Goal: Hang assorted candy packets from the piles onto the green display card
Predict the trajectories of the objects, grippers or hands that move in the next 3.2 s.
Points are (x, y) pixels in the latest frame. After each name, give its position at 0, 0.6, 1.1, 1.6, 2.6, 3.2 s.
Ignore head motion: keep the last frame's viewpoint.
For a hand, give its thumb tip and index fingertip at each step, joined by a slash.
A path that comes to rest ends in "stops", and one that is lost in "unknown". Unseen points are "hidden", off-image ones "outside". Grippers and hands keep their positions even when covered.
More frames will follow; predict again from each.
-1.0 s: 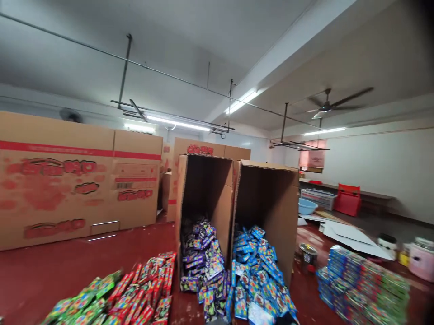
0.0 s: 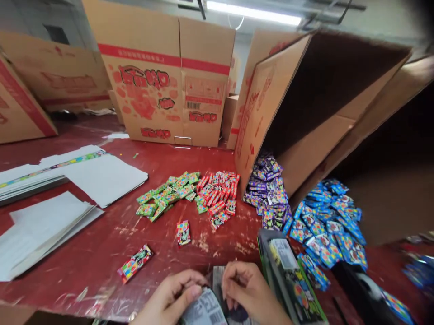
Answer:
green and black display card bag: (203, 312) (183, 284) (196, 280) (209, 276) (221, 303) (222, 309)
blue candy packet: hidden hidden hidden (318, 246) (248, 239) (249, 254)
left hand: (202, 286)/(207, 288) (178, 259)/(179, 255) unknown
right hand: (221, 281)/(226, 289) (266, 238)/(265, 241) (281, 214)/(279, 205) (320, 245)/(318, 241) (249, 238)/(251, 224) (246, 250)/(245, 242)

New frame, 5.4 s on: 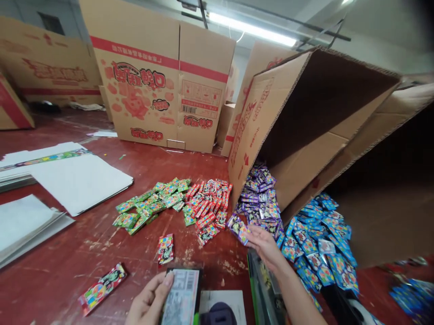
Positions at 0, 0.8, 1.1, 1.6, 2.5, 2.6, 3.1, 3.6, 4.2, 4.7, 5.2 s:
green and black display card bag: (182, 300) outside outside outside outside outside outside outside outside outside (172, 323)
purple candy packet: (239, 228) (218, 271) (207, 269) (210, 278) hidden hidden hidden hidden hidden hidden hidden
red candy packet: (207, 234) (207, 234) (207, 234) (207, 234) (208, 236) (206, 237) (202, 250) (205, 273) hidden hidden hidden
left hand: (178, 276)/(180, 277) (199, 311)/(202, 304) (195, 307)/(198, 306) (199, 307)/(204, 306) (182, 300)/(186, 301) (179, 300)/(183, 301) (181, 296)/(183, 300) (185, 304)/(190, 305) (163, 308)/(168, 311) (154, 304)/(161, 306) (164, 299)/(169, 304)
right hand: (245, 231)/(244, 228) (227, 273)/(224, 262) (213, 270)/(209, 250) (217, 283)/(207, 255) (212, 247)/(204, 244) (210, 244)/(205, 235) (205, 253)/(203, 235) (205, 280)/(203, 260) (186, 254)/(185, 262) (190, 239)/(178, 225) (200, 241)/(206, 237)

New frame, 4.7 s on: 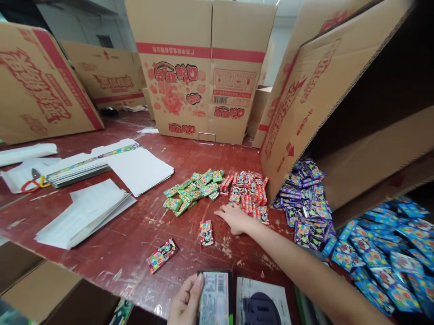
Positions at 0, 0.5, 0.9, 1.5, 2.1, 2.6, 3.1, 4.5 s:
green and black display card bag: (214, 300) (221, 297) (225, 302) (228, 323) outside outside outside outside
green candy packet: hidden (242, 226) (237, 217) (226, 252) (242, 280) (245, 278) (246, 274) hidden
green candy packet: hidden (237, 212) (241, 218) (247, 228) stops
left hand: (206, 277)/(209, 279) (213, 275)/(216, 279) (217, 276)/(220, 282) (220, 284)/(223, 288) (228, 296)/(232, 296) (227, 302)/(232, 297) (233, 304)/(236, 300) (225, 303)/(220, 292)
right hand: (227, 226)/(215, 212) (237, 229)/(243, 226) (233, 224)/(240, 223) (236, 253)/(235, 243) (247, 277)/(244, 268) (254, 273)/(250, 267) (252, 265)/(249, 264) (236, 299)/(236, 297)

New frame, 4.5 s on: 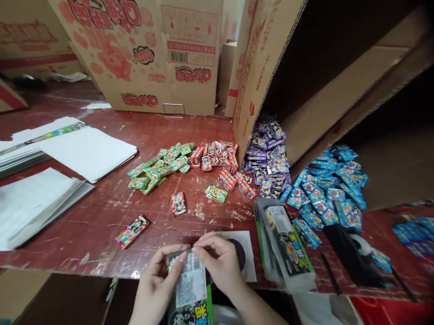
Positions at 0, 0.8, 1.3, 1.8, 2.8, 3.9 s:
green and black display card bag: (191, 291) (199, 289) (199, 288) (198, 292) (183, 244) (203, 296)
left hand: (186, 256)/(183, 249) (203, 244)/(199, 245) (205, 241)/(202, 243) (210, 249)/(201, 244) (129, 260)/(166, 236) (204, 261)/(202, 261)
right hand: (194, 251)/(196, 249) (224, 231)/(221, 227) (216, 230)/(213, 213) (210, 232)/(215, 211) (215, 248)/(221, 217) (216, 256)/(227, 231)

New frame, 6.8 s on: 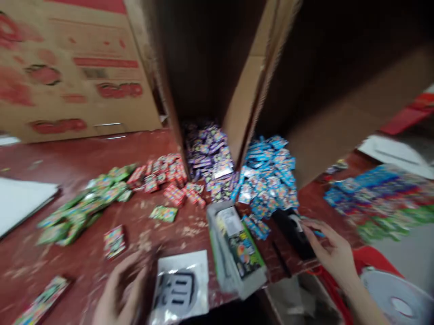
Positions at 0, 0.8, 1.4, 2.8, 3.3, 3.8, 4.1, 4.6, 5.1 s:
green and black display card bag: (239, 242) (242, 251) (189, 285) hidden hidden hidden (141, 319) outside (159, 322)
blue candy packet: hidden hidden hidden hidden (236, 196) (216, 216) (164, 239) (166, 240) (173, 278)
left hand: (144, 270)/(142, 256) (235, 308)/(239, 280) (173, 267)/(188, 251) unknown
right hand: (301, 231)/(299, 225) (218, 232)/(225, 220) (188, 251)/(193, 240) unknown

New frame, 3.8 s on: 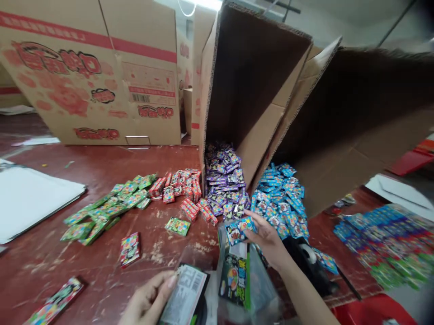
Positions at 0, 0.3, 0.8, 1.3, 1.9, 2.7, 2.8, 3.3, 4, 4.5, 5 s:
green and black display card bag: hidden outside outside outside (171, 310) (166, 312) (163, 309) (147, 304) (156, 315) (156, 321) outside
blue candy packet: (240, 230) (198, 243) (201, 245) (205, 282) hidden hidden hidden hidden hidden hidden hidden
purple candy packet: hidden hidden hidden hidden (219, 212) (183, 258) (172, 261) hidden hidden hidden hidden
red candy packet: hidden hidden hidden (205, 215) (205, 215) (205, 215) (205, 215) (207, 213) (166, 243) (174, 257) hidden
right hand: (248, 228)/(248, 213) (204, 248)/(208, 236) (203, 254)/(209, 229) (212, 289)/(202, 258) (208, 221)/(207, 219) (189, 258)/(183, 254) (184, 267)/(182, 268) (210, 220)/(211, 205) (175, 238)/(185, 228) (177, 257)/(171, 246) (116, 224)/(105, 213)

